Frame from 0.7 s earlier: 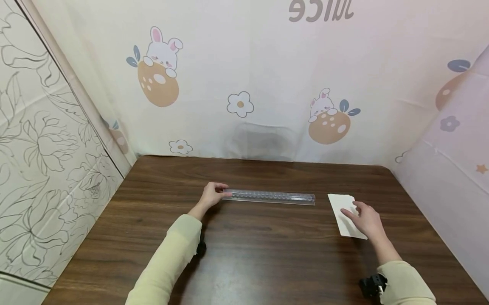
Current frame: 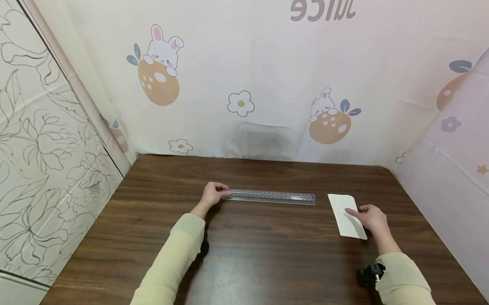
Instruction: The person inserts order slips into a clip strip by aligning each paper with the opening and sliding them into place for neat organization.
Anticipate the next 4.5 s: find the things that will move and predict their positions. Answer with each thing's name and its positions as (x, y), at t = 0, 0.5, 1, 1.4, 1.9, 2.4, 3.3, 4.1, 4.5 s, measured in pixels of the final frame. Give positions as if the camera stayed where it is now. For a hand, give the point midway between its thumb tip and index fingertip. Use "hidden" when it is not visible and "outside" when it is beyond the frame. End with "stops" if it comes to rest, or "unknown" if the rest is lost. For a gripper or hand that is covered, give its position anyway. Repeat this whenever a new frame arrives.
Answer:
white lined order slip: (347, 216) (347, 216) (347, 216) (348, 215) (348, 216) (349, 216) (346, 215) (338, 220) (332, 220)
right hand: (364, 210) (362, 215) (363, 217) (363, 217) (366, 217) (366, 214) (364, 212) (353, 216) (346, 217)

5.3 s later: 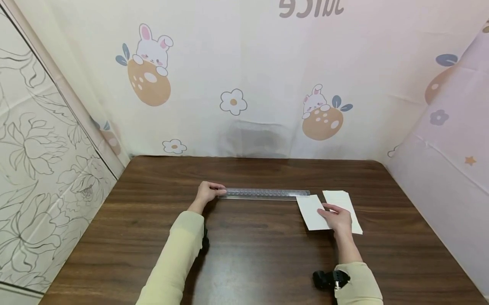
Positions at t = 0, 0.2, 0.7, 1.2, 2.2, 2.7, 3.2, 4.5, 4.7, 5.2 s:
white lined order slip: (313, 213) (312, 212) (308, 211) (305, 211) (298, 210) (294, 210) (290, 210) (284, 209) (281, 209) (277, 209)
right hand: (330, 209) (328, 208) (324, 208) (321, 208) (314, 208) (310, 208) (307, 208) (299, 208) (297, 208) (291, 208)

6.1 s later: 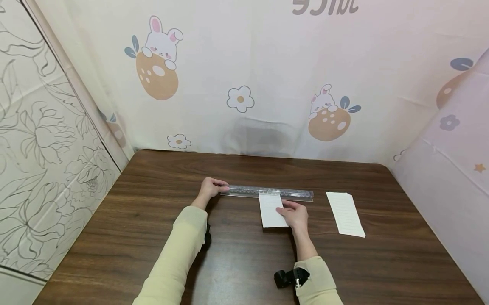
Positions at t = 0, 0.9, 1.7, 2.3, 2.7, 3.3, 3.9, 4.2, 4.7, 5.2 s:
white lined order slip: (272, 208) (265, 209) (259, 209) (254, 210) (250, 210) (246, 209) (243, 208) (241, 208) (239, 208) (236, 209)
right hand: (287, 207) (280, 207) (273, 206) (269, 207) (265, 206) (262, 206) (258, 206) (257, 205) (254, 205) (251, 205)

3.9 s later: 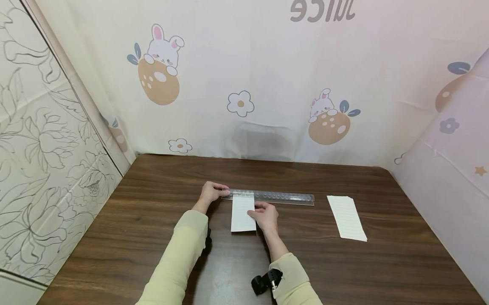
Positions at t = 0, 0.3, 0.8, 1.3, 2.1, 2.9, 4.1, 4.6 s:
white lined order slip: (244, 212) (242, 212) (239, 212) (236, 212) (232, 212) stops
right hand: (258, 209) (257, 209) (254, 209) (252, 208) (247, 208) (247, 208) (279, 204) (308, 206)

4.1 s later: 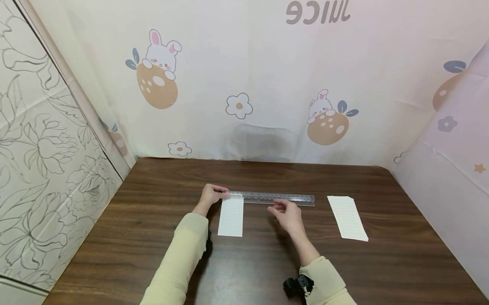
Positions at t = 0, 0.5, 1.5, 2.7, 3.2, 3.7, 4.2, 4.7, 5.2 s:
right hand: (279, 205) (307, 206) (348, 214) (358, 221) (359, 220) (361, 219) (362, 218) (360, 217) (361, 213)

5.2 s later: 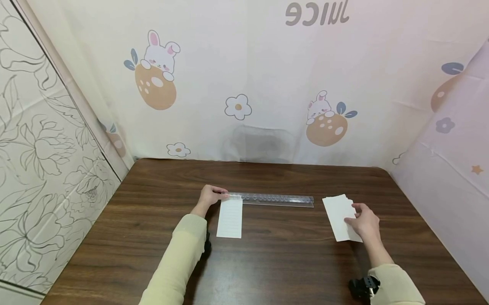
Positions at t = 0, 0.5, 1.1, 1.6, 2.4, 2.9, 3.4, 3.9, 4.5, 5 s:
white lined order slip: (342, 218) (340, 216) (337, 221) (331, 223) (320, 220) (316, 218) (312, 218) (308, 217) (305, 217) (302, 217)
right hand: (360, 214) (359, 216) (353, 222) (347, 223) (337, 221) (332, 218) (328, 218) (324, 218) (321, 218) (318, 218)

